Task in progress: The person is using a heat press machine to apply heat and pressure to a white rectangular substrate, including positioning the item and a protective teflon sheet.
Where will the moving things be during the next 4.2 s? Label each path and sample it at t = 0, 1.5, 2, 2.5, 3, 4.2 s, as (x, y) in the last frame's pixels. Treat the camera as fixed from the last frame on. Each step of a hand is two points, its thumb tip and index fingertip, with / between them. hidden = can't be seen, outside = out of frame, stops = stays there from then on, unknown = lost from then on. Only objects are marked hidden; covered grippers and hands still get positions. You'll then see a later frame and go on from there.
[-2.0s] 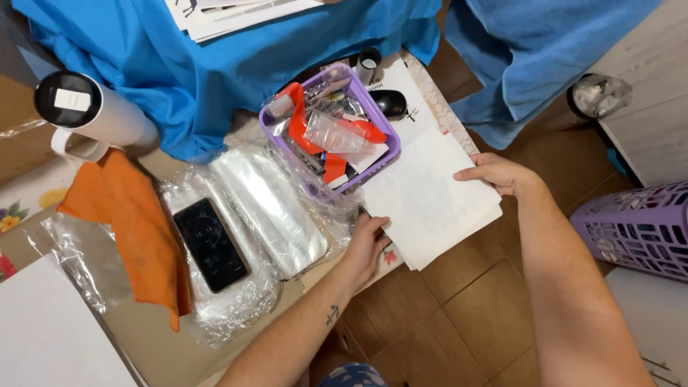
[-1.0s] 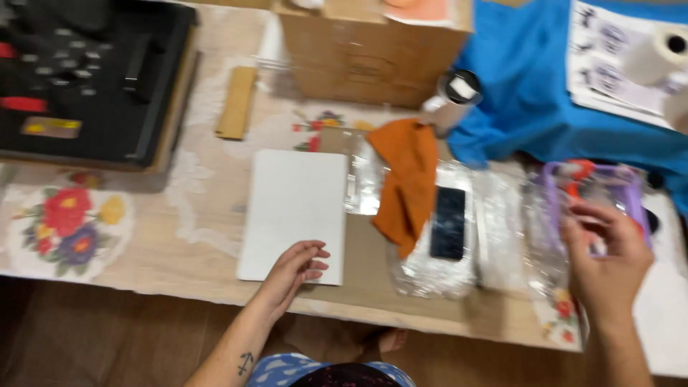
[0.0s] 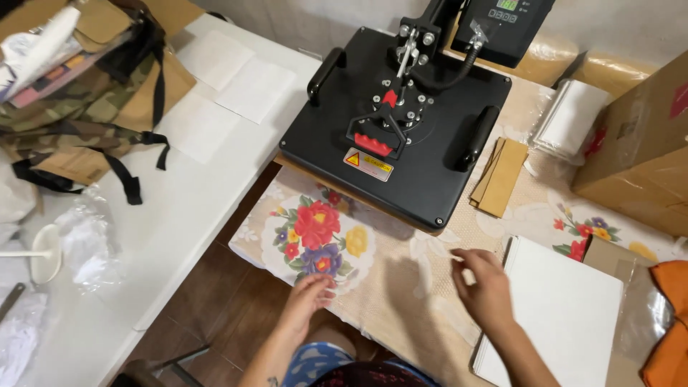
left hand: (327, 283)/(333, 280) (295, 194)/(283, 174) (292, 193)/(281, 174) (289, 187)/(279, 183) (283, 63)/(288, 67) (336, 71)/(327, 69)
right hand: (455, 265)/(452, 253) (426, 256)/(452, 250) (492, 156)/(506, 148) (470, 117)/(495, 99) (459, 122)/(491, 103) (482, 109)/(493, 129)

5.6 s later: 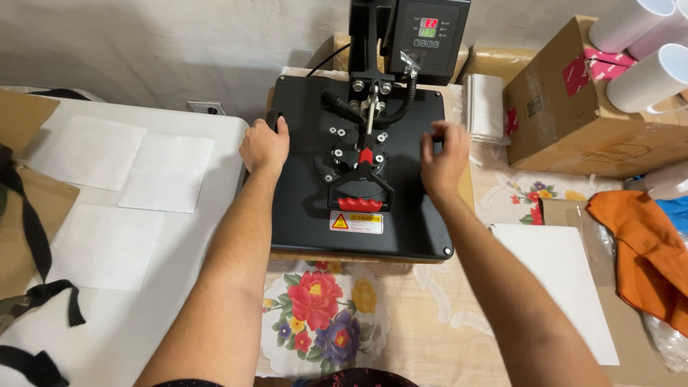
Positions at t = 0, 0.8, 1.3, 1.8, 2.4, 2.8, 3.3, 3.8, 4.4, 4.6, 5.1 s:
right hand: (423, 138)/(433, 129) (332, 204)/(354, 206) (331, 202)/(354, 207) (331, 202)/(354, 207) (330, 200)/(354, 209) (324, 204)/(354, 210) (325, 204)/(353, 211) (322, 208)/(355, 210) (324, 229)/(362, 236) (354, 226)/(363, 216) (354, 219)/(359, 186)

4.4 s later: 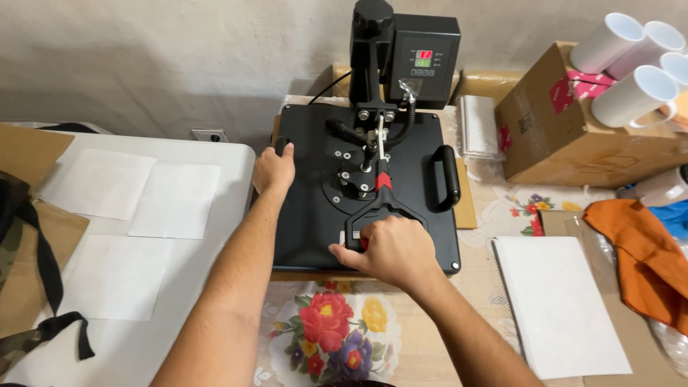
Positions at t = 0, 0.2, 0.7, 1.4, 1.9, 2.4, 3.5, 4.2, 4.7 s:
heat press with black swing-away head: (363, 180) (366, 179) (365, 180) (364, 175) (366, 184) (366, 179) (286, 148) (258, 103) (255, 96)
left hand: (290, 145)/(276, 155) (289, 144)/(276, 154) (288, 147)/(276, 158) (284, 142)/(278, 158) (285, 141)/(276, 158) (287, 143)/(274, 153) (336, 214)/(339, 188) (240, 157)/(254, 142) (241, 150)/(247, 135)
right hand: (336, 253)/(373, 257) (364, 248)/(373, 238) (368, 243)/(371, 212) (354, 13)/outside outside (435, 116)/(451, 90) (349, 188)/(365, 166) (253, 161)/(278, 144) (372, 181)/(373, 173)

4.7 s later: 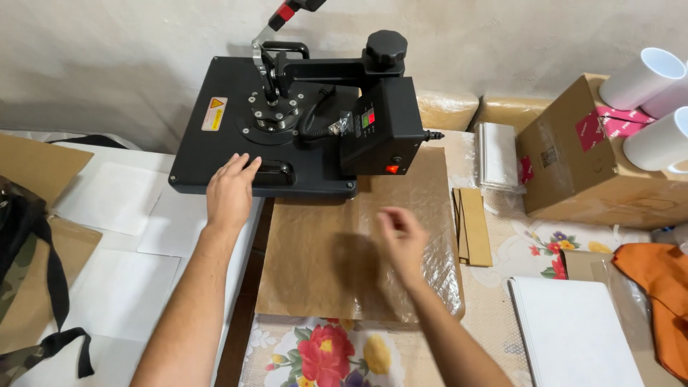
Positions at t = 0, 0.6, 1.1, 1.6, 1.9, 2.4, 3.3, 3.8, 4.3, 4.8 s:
brown teflon sheet: (360, 242) (365, 240) (365, 239) (366, 241) (362, 255) (361, 330) (367, 363) (356, 355) stops
white rectangular substrate sheet: hidden hidden hidden hidden hidden (366, 232) (366, 232) (366, 232) (344, 232) (308, 244)
left hand: (251, 177)/(258, 162) (266, 215)/(267, 218) (279, 215)/(275, 213) (274, 217)/(268, 217) (266, 229)/(261, 228) (208, 323)/(222, 319) (278, 308)/(271, 306) (258, 252)/(261, 250) (274, 227)/(274, 232) (261, 247)/(262, 245)
right hand: (381, 216)/(383, 208) (449, 213)/(454, 214) (449, 211)/(452, 214) (460, 209)/(459, 213) (465, 219)/(467, 223) (517, 343)/(517, 329) (459, 312)/(464, 311) (437, 219)/(435, 226) (415, 203)/(407, 214) (371, 212)/(365, 219)

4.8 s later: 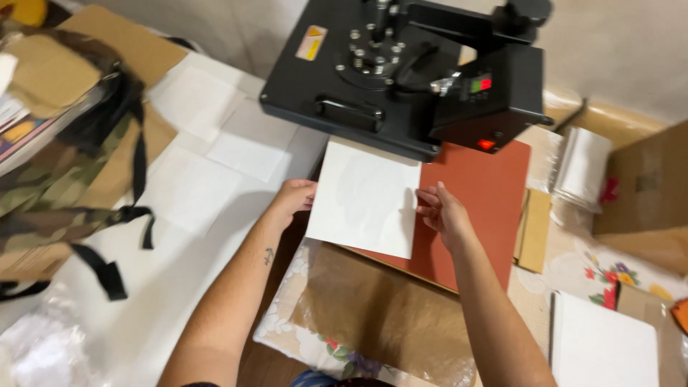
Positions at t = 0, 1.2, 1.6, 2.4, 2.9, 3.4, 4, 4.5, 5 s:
white rectangular substrate sheet: (365, 197) (169, 319) (166, 317) (166, 317) (169, 314) (179, 325) (165, 318) (158, 315) (158, 315)
small clear plastic packet of white fabric: (45, 344) (45, 344) (26, 386) (13, 384) (13, 384) (13, 384) (13, 384) hidden hidden
left hand: (319, 187)/(318, 185) (147, 374)/(145, 372) (115, 367)/(119, 348) (113, 361)/(99, 355) (118, 344)/(106, 352) (120, 291)/(123, 290) (113, 272)/(120, 271) (367, 275)/(368, 259) (557, 362)/(541, 343)
right hand: (440, 183)/(428, 189) (274, 273)/(274, 266) (276, 280)/(276, 272) (257, 307)/(258, 299) (238, 311)/(262, 294) outside outside (436, 277)/(450, 249) (624, 386)/(647, 384)

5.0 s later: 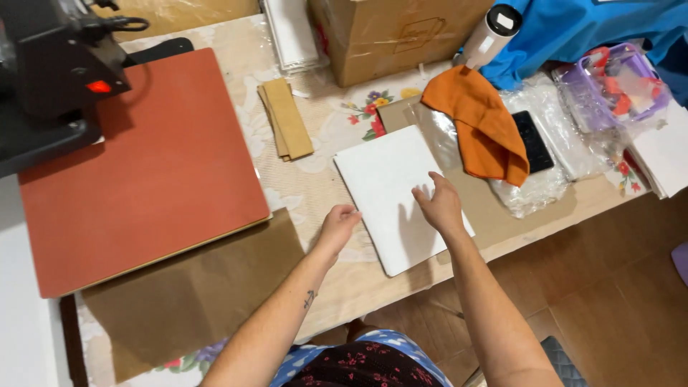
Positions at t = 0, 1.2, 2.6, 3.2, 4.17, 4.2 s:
white rectangular substrate sheet: (400, 198) (404, 195) (211, 233) (137, 195) (86, 179) (86, 179)
left hand: (359, 213)/(350, 205) (370, 207)/(352, 212) (146, 261)/(148, 250) (102, 282)/(99, 261) (39, 331)/(94, 257) (58, 330)/(109, 258)
right hand: (414, 189)/(431, 173) (407, 190)/(425, 171) (274, 205)/(276, 201) (205, 168)/(211, 167) (179, 291)/(186, 266) (188, 289)/(194, 268)

